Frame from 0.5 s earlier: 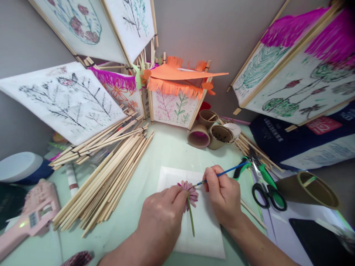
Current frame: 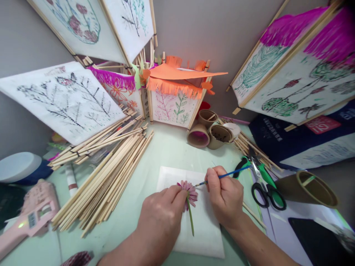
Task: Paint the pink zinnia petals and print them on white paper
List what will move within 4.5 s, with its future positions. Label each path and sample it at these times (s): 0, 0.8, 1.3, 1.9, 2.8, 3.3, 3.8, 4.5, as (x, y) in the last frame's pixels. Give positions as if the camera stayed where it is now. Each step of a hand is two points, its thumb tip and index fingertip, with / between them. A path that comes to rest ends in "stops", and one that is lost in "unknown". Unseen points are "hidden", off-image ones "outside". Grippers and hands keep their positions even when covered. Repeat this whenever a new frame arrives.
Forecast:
thin blue paintbrush: (222, 176) (234, 168) (217, 149) (206, 147) (232, 178) (225, 178) (226, 179) (221, 157)
right hand: (210, 170)/(208, 186) (220, 161)/(214, 171) (206, 143)/(202, 142) (200, 141)/(198, 137) (220, 175)/(212, 182) (215, 175)/(208, 186) (215, 176)/(209, 188) (215, 150)/(208, 148)

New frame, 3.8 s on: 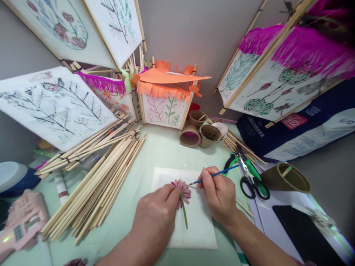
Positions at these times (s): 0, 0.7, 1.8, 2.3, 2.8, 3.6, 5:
thin blue paintbrush: (215, 174) (210, 155) (190, 148) hidden hidden (210, 153) (230, 155)
left hand: (180, 193)/(183, 191) (173, 196)/(181, 193) (173, 196)/(180, 195) (172, 196)/(180, 195) (173, 196)/(180, 195) stops
right hand: (205, 173)/(200, 184) (204, 149)/(198, 147) (190, 148)/(187, 149) (189, 134)/(190, 134) (189, 131)/(191, 135) (204, 151)/(200, 149) (222, 148)/(218, 155)

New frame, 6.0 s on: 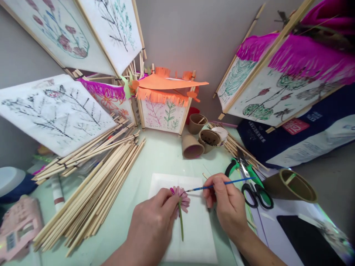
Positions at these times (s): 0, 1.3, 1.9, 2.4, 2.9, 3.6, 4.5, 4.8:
thin blue paintbrush: (220, 184) (215, 185) (233, 188) (224, 186) (221, 185) (223, 186) (224, 189) (224, 190)
right hand: (215, 177)/(205, 187) (209, 182)/(195, 179) (224, 181)/(209, 186) (214, 180)/(204, 188) (212, 180)/(202, 189) (212, 180)/(203, 190) (213, 183)/(204, 193) (213, 184)/(204, 195)

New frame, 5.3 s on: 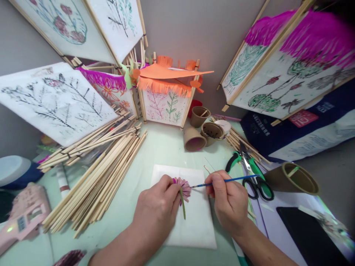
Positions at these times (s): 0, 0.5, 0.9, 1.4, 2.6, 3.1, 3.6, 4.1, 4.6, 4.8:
thin blue paintbrush: (225, 180) (229, 180) (227, 181) (225, 180) (233, 180) (217, 153) (213, 149) (239, 182) (227, 184) (234, 183)
right hand: (214, 175)/(206, 187) (217, 174)/(208, 185) (217, 175)/(207, 185) (213, 175)/(204, 186) (220, 172)/(209, 181) (206, 149)/(202, 146) (203, 145)/(199, 144) (229, 176)/(216, 184) (218, 178)/(209, 188) (223, 177)/(212, 186)

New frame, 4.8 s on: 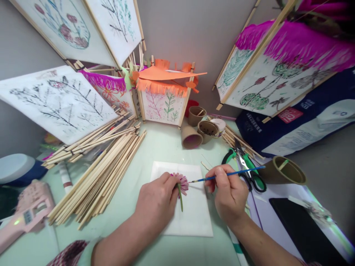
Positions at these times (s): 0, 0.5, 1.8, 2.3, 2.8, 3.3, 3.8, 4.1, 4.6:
thin blue paintbrush: (227, 174) (221, 173) (219, 175) (218, 174) (219, 176) (218, 175) (214, 176) (215, 175) (221, 177)
right hand: (217, 169)/(208, 178) (213, 169)/(206, 179) (210, 171)/(204, 184) (209, 169)/(204, 180) (210, 172)/(205, 187) (209, 171)/(202, 183) (204, 173)/(199, 188) (206, 173)/(200, 186) (211, 172)/(205, 185)

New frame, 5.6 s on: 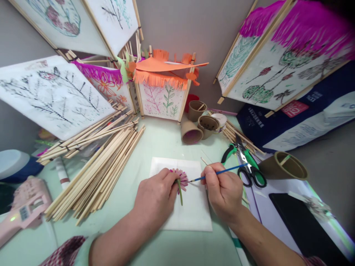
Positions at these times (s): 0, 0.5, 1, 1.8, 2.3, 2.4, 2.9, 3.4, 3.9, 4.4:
thin blue paintbrush: (218, 172) (216, 171) (220, 172) (214, 174) (213, 172) (213, 173) (227, 167) (225, 148) (203, 137) (238, 156)
right hand: (209, 169)/(203, 184) (204, 167)/(203, 177) (203, 169)/(204, 178) (197, 173)/(201, 179) (198, 171)/(201, 179) (198, 171)/(201, 180) (211, 163)/(210, 173) (210, 142)/(207, 145) (195, 133)/(192, 133) (226, 150)/(216, 160)

